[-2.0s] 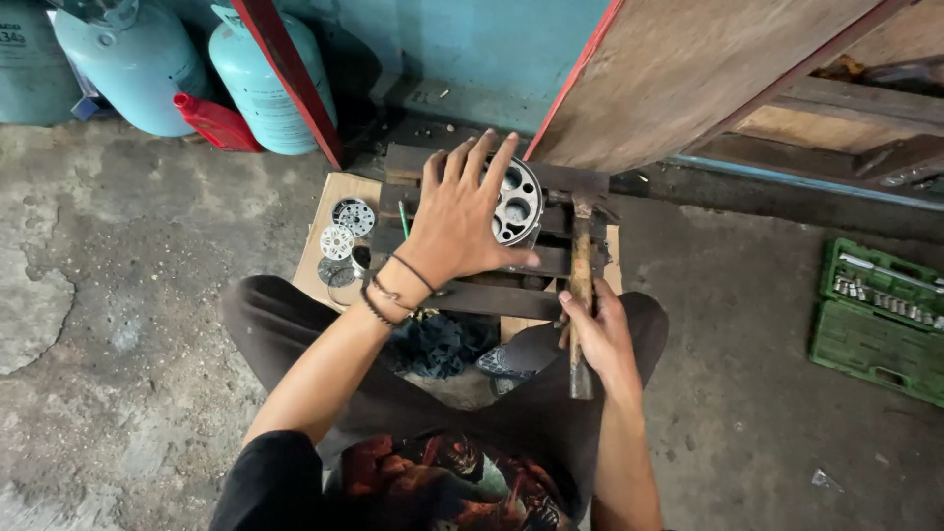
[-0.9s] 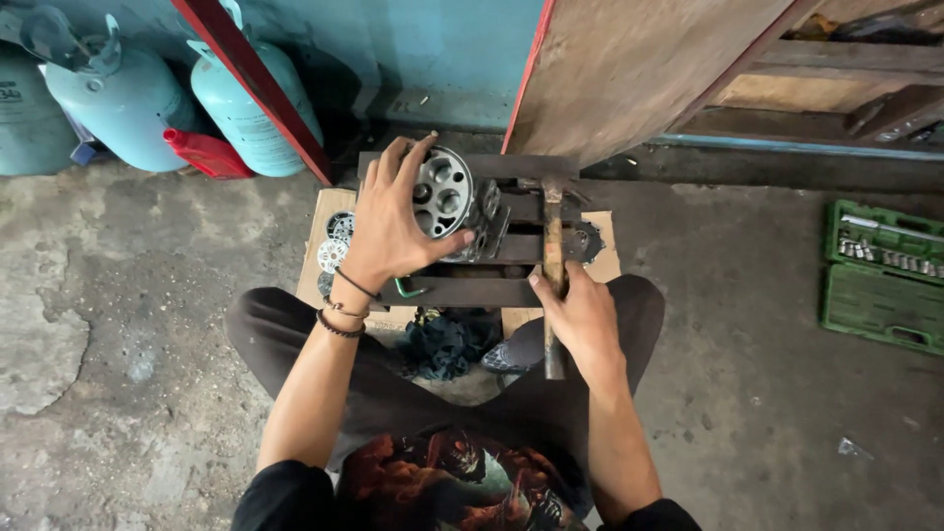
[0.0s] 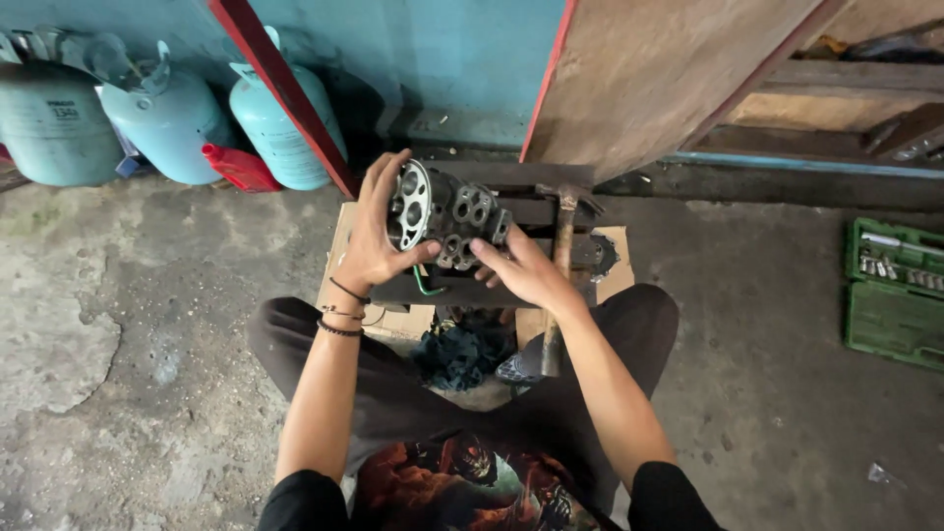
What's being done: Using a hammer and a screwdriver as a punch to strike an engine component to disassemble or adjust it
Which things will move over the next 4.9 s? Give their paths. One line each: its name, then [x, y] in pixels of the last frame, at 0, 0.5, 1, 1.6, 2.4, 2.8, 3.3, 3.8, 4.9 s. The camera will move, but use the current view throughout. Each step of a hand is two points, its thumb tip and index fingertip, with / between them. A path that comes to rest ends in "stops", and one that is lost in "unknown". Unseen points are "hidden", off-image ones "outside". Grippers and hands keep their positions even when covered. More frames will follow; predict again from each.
gray metal compressor block: [447, 214] [444, 217] [469, 185] [482, 197] [479, 195] [482, 193] stops
claw hammer with wooden handle: [562, 265] [562, 265] [562, 265] [562, 265] [552, 265] [564, 265] [603, 268] [527, 301] [535, 302]
left hand: [442, 254]/[406, 155] [440, 259]/[404, 161] [438, 189]/[421, 133] [448, 195]/[437, 164] [451, 197]/[431, 165] [453, 199]/[414, 156] [453, 194]/[441, 154] [459, 198]/[448, 158] [453, 200]/[443, 161]
right hand: [475, 246]/[476, 224] [476, 247]/[473, 235] [498, 171]/[536, 212] [497, 183]/[537, 209] [544, 248]/[580, 239] [550, 261]/[576, 242] [593, 271]/[616, 249] [517, 323]/[541, 280] [513, 330]/[541, 290]

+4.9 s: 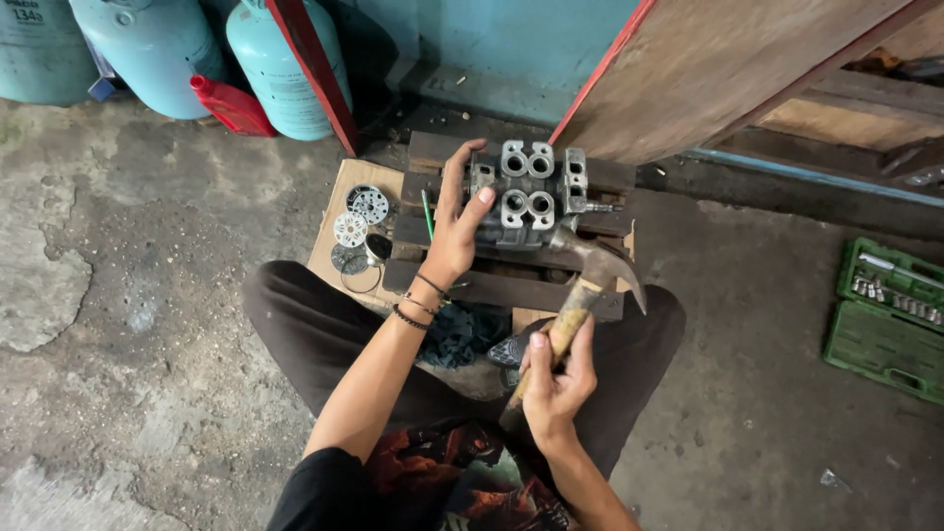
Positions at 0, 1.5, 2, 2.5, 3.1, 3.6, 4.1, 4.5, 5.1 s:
claw hammer with wooden handle: [571, 317] [577, 318] [575, 318] [559, 317] [601, 324] [586, 332] [536, 317] [536, 311] [533, 307]
left hand: [489, 193]/[480, 146] [489, 192]/[481, 145] [487, 193]/[480, 145] [489, 193]/[481, 145] [496, 197]/[483, 142] [518, 245]/[489, 144] stops
right hand: [538, 339]/[572, 300] [543, 336]/[580, 298] [538, 339]/[574, 300] [524, 335]/[559, 295] [581, 335]/[615, 294] [558, 349]/[568, 326] [525, 332]/[532, 298] [516, 331]/[533, 301] [516, 333]/[531, 299]

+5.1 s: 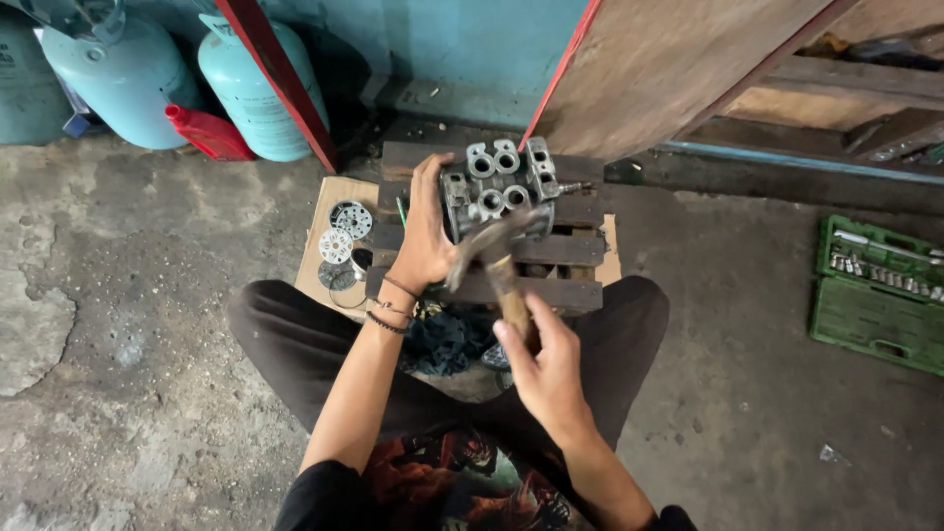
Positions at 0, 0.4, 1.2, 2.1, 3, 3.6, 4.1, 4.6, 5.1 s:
claw hammer with wooden handle: [512, 302] [526, 293] [535, 290] [539, 293] [520, 330] [549, 328] [506, 275] [516, 280] [536, 273]
right hand: [497, 329]/[510, 295] [511, 317]/[524, 284] [524, 310]/[534, 278] [523, 314]/[525, 290] [509, 356]/[509, 321] [538, 352]/[545, 315] [496, 300]/[492, 261] [506, 299]/[487, 259] [527, 281]/[509, 254]

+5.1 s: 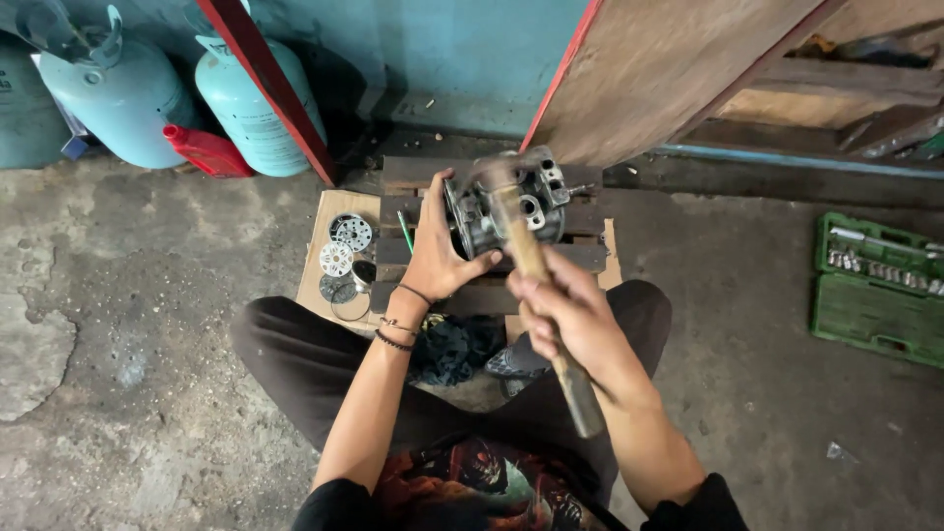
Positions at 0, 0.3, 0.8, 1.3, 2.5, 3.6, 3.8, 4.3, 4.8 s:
claw hammer with wooden handle: [534, 276] [527, 286] [537, 280] [529, 283] [592, 276] [554, 284] [548, 280] [515, 285] [428, 294]
left hand: [503, 260]/[451, 165] [501, 258]/[448, 163] [504, 258]/[451, 163] [501, 257]/[449, 163] [442, 217]/[436, 175] [313, 223]/[314, 228] [320, 223]/[320, 220] [321, 219]/[322, 217] [323, 231]/[324, 229]
right hand: [526, 283]/[507, 258] [524, 302]/[503, 269] [524, 286]/[508, 256] [519, 306]/[503, 255] [593, 299]/[567, 256] [553, 318]/[535, 261] [547, 315]/[533, 258] [515, 325]/[499, 263] [425, 326]/[406, 281]

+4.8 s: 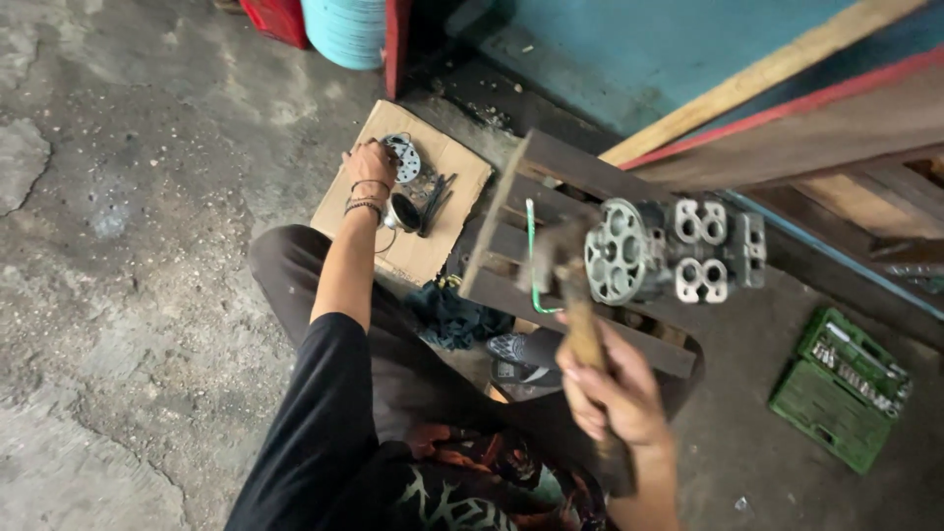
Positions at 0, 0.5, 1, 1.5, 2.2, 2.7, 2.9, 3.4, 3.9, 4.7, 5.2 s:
gray metal compressor block: [673, 252] [673, 252] [673, 252] [673, 252] [700, 270] [679, 264] [682, 267] [681, 271] [683, 269] [692, 268] [692, 266]
claw hammer with wooden handle: [586, 342] [523, 269] [557, 279] [596, 340] [710, 416] [719, 398] [694, 415] [709, 407] [700, 403] [709, 407] [683, 410]
left hand: [389, 162]/[390, 161] [392, 158]/[393, 157] [382, 188]/[378, 192] [406, 129]/[409, 110] [698, 364]/[701, 238] [674, 341]/[674, 239] [680, 350]/[676, 241] [674, 348]/[674, 246] [677, 342]/[678, 245] [687, 341]/[686, 242] [688, 345]/[690, 241]
right hand: [575, 377]/[559, 313] [513, 286]/[497, 241] [551, 294]/[532, 254] [585, 368]/[580, 302] [702, 443]/[693, 377] [709, 417]/[697, 365] [686, 440]/[670, 379] [703, 425]/[688, 375] [687, 411]/[673, 368] [697, 425]/[688, 367] [674, 428]/[665, 372]

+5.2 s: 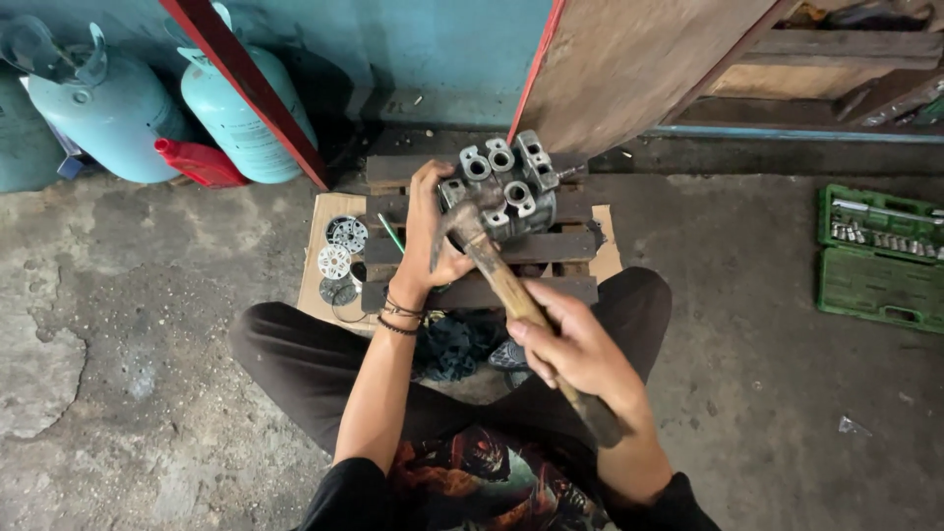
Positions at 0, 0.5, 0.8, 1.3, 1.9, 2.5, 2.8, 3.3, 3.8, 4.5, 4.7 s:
claw hammer with wooden handle: [521, 305] [523, 332] [521, 335] [558, 289] [534, 311] [540, 304] [547, 302] [537, 320] [535, 348] [555, 305] [564, 297]
left hand: [500, 251]/[454, 170] [500, 251]/[447, 163] [500, 248]/[431, 150] [498, 251]/[437, 155] stops
right hand: [512, 323]/[499, 282] [518, 357]/[502, 311] [519, 363]/[500, 308] [552, 303]/[534, 265] [533, 331]/[517, 295] [530, 322]/[515, 285] [534, 318]/[523, 282] [533, 343]/[517, 294] [530, 384]/[511, 337] [547, 330]/[533, 286] [558, 321]/[542, 277]

